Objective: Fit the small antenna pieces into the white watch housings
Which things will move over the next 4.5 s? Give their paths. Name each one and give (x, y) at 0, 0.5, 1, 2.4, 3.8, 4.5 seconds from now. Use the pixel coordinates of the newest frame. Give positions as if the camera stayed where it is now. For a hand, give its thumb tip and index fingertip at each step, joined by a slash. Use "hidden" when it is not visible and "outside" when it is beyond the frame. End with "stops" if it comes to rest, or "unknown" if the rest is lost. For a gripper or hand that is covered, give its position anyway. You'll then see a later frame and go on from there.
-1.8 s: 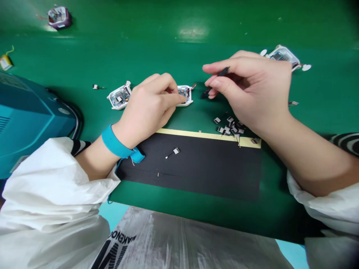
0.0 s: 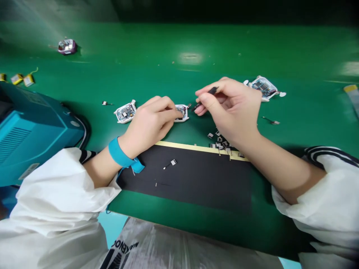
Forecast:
white watch housing: (180, 113) (182, 114) (183, 114) (180, 115) (174, 122) (173, 122)
black stick tool: (205, 98) (202, 101) (201, 103) (190, 110) hidden hidden
left hand: (177, 117)/(183, 118) (178, 115)/(185, 118) (177, 116)/(186, 117) (178, 117)/(182, 117) (183, 134)/(185, 95) (183, 132)/(180, 95)
right hand: (202, 93)/(199, 98) (200, 97)/(197, 102) (196, 101)/(195, 104) (186, 109)/(185, 115) (183, 124)/(183, 123) (180, 113)/(174, 115)

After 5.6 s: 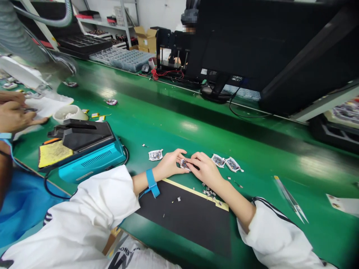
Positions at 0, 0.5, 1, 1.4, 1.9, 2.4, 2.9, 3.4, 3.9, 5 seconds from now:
white watch housing: (185, 164) (183, 163) (181, 163) (186, 156) (188, 126) (175, 127) stops
white watch housing: (218, 161) (218, 161) (218, 161) (218, 161) (218, 162) (206, 168) (199, 167) (198, 166) (192, 171) (194, 169)
left hand: (189, 172)/(187, 154) (189, 173)/(187, 153) (189, 173)/(187, 153) (189, 161)/(188, 146) (197, 128)/(196, 122) (180, 203)/(185, 206) (189, 170)/(192, 169) (191, 167)/(194, 166) (191, 175)/(192, 173) (191, 172)/(193, 170)
right hand: (188, 164)/(185, 162) (185, 159)/(187, 162) (184, 162)/(183, 163) (214, 155)/(200, 149) (216, 169)/(209, 155) (207, 176)/(203, 160) (195, 175)/(197, 159) (199, 172)/(194, 165) (195, 181)/(199, 172) (190, 176)/(191, 166)

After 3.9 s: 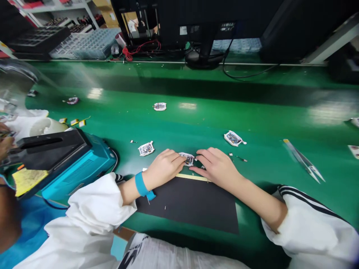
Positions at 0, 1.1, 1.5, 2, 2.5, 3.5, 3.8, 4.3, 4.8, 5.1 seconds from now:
right hand: (192, 168)/(195, 157) (186, 164)/(186, 153) stops

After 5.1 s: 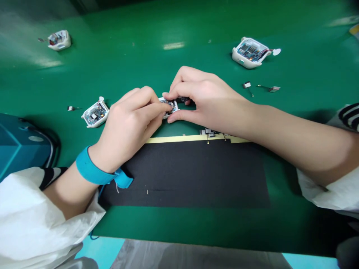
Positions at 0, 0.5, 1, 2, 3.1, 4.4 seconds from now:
white watch housing: (169, 108) (169, 107) (169, 108) (166, 108) (166, 108) (165, 126)
black stick tool: (185, 100) (184, 100) (185, 100) (204, 85) (174, 98) hidden
left hand: (167, 112)/(171, 110) (168, 112)/(171, 112) (168, 112)/(170, 112) (161, 114)/(167, 115) (162, 114)/(166, 117) (156, 128)/(160, 82)
right hand: (168, 120)/(168, 105) (168, 119)/(168, 104) (168, 120)/(168, 105) (196, 97)/(201, 93) (168, 101)/(187, 105) (162, 121)/(166, 112)

